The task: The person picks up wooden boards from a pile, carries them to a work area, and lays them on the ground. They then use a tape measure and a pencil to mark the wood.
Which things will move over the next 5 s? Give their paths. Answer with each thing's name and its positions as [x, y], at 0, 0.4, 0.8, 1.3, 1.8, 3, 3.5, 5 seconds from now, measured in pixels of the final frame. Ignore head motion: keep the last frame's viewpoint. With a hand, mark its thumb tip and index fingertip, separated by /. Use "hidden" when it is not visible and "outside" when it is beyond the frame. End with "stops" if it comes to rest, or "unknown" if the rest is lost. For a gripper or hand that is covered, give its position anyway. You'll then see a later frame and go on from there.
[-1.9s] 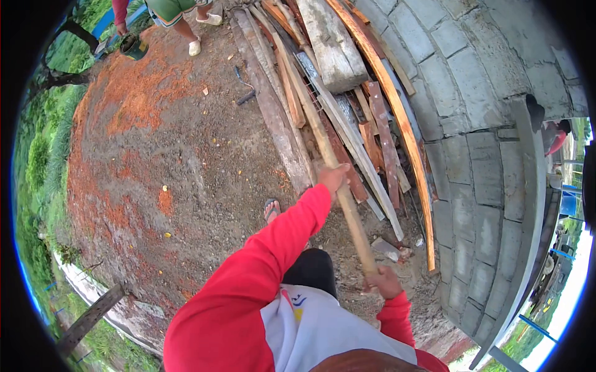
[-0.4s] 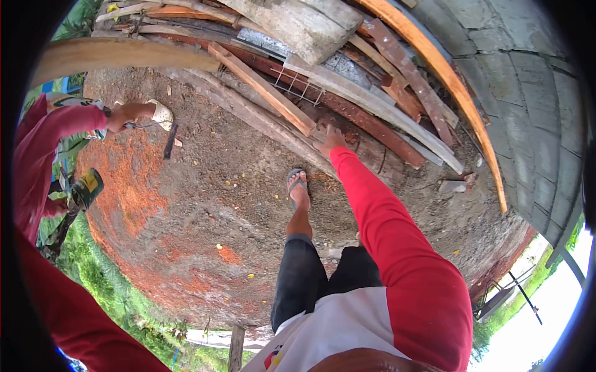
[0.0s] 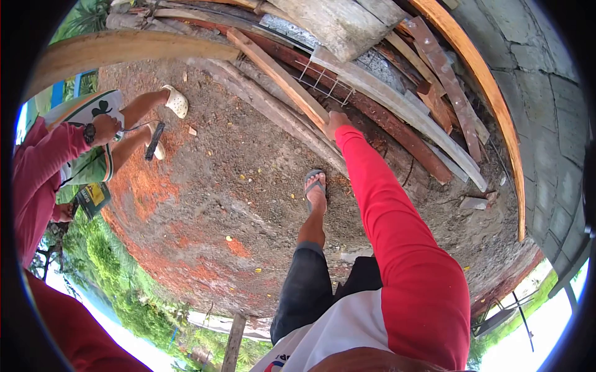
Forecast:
long wooden board: hidden hidden hidden hidden hidden [529, 338] [540, 334] [554, 287]
short reddish wooden board: [298, 103] [308, 139] [361, 257] [439, 337] [431, 349] [471, 349] [496, 358] [540, 299]

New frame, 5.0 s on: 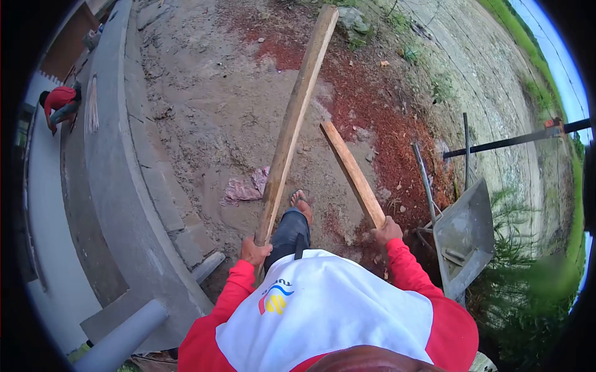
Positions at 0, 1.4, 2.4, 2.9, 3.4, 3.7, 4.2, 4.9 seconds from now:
long wooden board: [290, 132] outside outside outside outside outside outside outside
short reddish wooden board: [354, 175] [280, 12] outside outside outside outside outside outside
left hand: [269, 245]/[265, 244] outside outside outside outside outside outside outside
right hand: [375, 233]/[386, 226] outside outside outside outside outside outside outside

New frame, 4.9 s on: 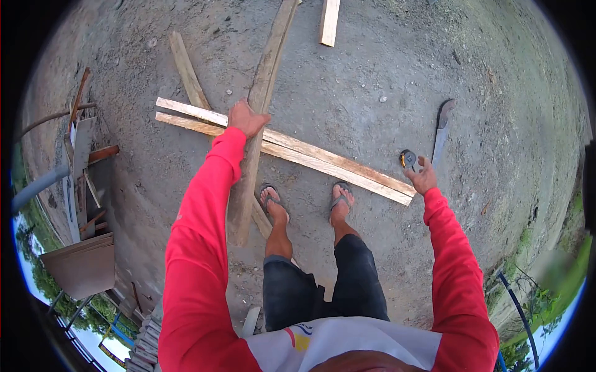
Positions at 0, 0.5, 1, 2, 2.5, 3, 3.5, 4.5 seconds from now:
long wooden board: [263, 88] [259, 79] [255, 116] stops
black and yellow tape measure: [408, 159] [408, 159] [408, 159] [331, 219] [306, 228] [315, 234] [378, 264] [244, 186]
left hand: [264, 120]/[247, 107] [265, 99]/[249, 87] [309, 172]/[302, 163] [313, 200]/[319, 199] [303, 215]/[308, 213] [310, 235]/[310, 231] [370, 130]/[368, 127] [240, 203]/[241, 182]
right hand: [406, 169]/[421, 157] [400, 171]/[416, 158] [407, 170]/[416, 161] [317, 215]/[323, 199] [308, 230]/[323, 210] [324, 253]/[325, 232] [385, 258]/[383, 258] [350, 191]/[345, 191]

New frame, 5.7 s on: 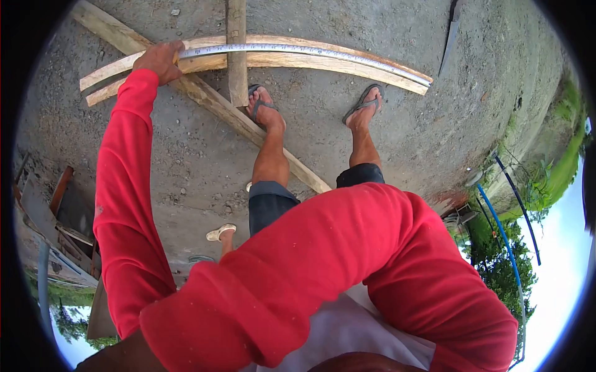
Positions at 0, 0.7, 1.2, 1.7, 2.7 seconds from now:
black and yellow tape measure: [173, 59] [159, 53] [160, 52] [160, 54] [161, 68]
yellow pencil: hidden [206, 54] [199, 52] [199, 57] [202, 68]
left hand: [175, 71]/[180, 49] [160, 61]/[164, 48] [160, 58]/[164, 44] [160, 63]/[165, 46] [161, 79]/[168, 59]

